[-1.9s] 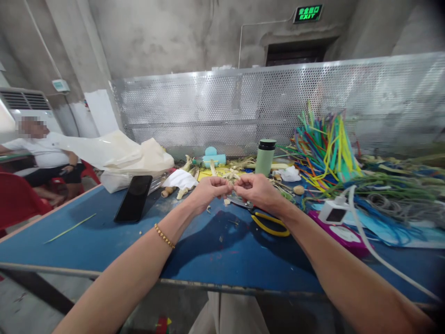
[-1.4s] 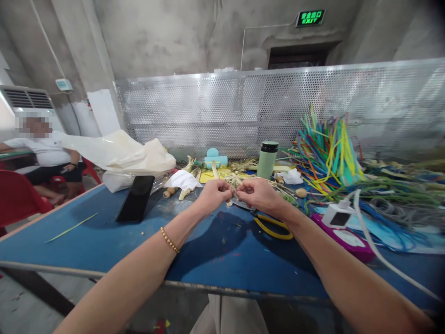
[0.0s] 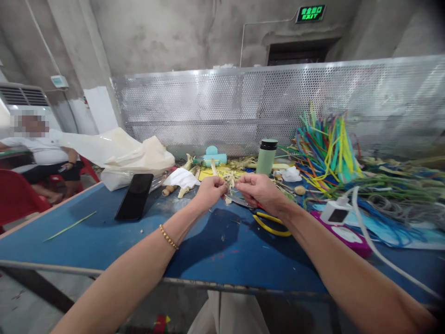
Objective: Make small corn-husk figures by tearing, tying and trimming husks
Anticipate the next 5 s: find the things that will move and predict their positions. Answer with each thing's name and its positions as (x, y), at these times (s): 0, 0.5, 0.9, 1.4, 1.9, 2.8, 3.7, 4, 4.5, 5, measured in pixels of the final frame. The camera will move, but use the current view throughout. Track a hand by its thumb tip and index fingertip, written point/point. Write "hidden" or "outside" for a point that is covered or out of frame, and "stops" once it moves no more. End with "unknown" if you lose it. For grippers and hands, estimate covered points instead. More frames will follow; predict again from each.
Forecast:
left hand: (229, 188)/(227, 192) (236, 191)/(231, 195) (231, 191)/(231, 195) (229, 193)/(230, 196) (230, 194)/(230, 196) (231, 191)/(228, 195) (231, 195)/(227, 195) (227, 198)/(225, 199) (228, 192)/(226, 194) (226, 188)/(224, 191)
right hand: (235, 184)/(239, 190) (235, 187)/(239, 191) (236, 185)/(240, 191) (237, 189)/(243, 194) (237, 191)/(241, 194) (237, 190)/(242, 195) (236, 192)/(241, 196) (236, 195)/(241, 198) (240, 190)/(239, 192) (240, 188)/(234, 188)

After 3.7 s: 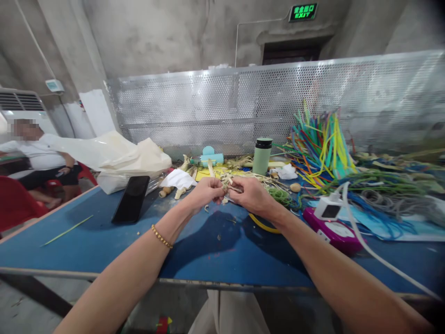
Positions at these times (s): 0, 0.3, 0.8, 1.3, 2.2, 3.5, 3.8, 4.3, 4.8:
left hand: (226, 194)/(222, 194) (222, 197)/(221, 198) (223, 191)/(220, 193) (221, 188)/(219, 190) (228, 186)/(228, 188) (228, 185)/(225, 188) (232, 185)/(231, 188) (228, 188)/(225, 191) (227, 186)/(224, 189)
right hand: (231, 191)/(236, 195) (231, 193)/(236, 196) (235, 189)/(234, 191) (235, 187)/(228, 187) (228, 188)/(230, 191) (228, 185)/(229, 188) (231, 180)/(234, 183) (227, 183)/(233, 188) (229, 185)/(233, 188)

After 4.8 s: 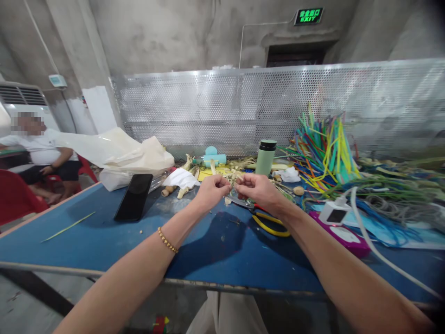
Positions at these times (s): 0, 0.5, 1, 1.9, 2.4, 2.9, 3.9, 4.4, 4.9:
left hand: (231, 188)/(229, 190) (236, 190)/(234, 191) (230, 194)/(232, 193) (236, 191)/(235, 192) (239, 195)/(235, 196) (238, 188)/(237, 194) (229, 191)/(228, 197) (229, 192)/(224, 195) (232, 194)/(229, 195)
right hand: (234, 186)/(238, 189) (236, 186)/(239, 190) (236, 192)/(243, 195) (237, 183)/(242, 187) (237, 182)/(242, 185) (237, 183)/(240, 186) (233, 189)/(240, 193) (234, 193)/(239, 197) (236, 195)/(241, 198)

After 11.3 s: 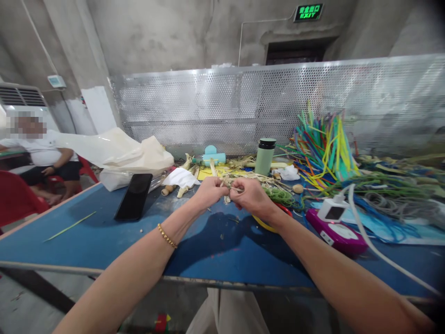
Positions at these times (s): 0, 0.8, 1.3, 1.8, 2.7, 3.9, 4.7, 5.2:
left hand: (227, 193)/(222, 194) (225, 190)/(222, 190) (231, 185)/(228, 192) (232, 181)/(228, 190) (230, 187)/(230, 190) (227, 193)/(225, 194) (229, 193)/(227, 195) (228, 196)/(227, 196)
right hand: (233, 194)/(234, 196) (230, 193)/(236, 196) (231, 184)/(232, 191) (233, 187)/(232, 191) (232, 186)/(235, 190) (235, 194)/(237, 195) stops

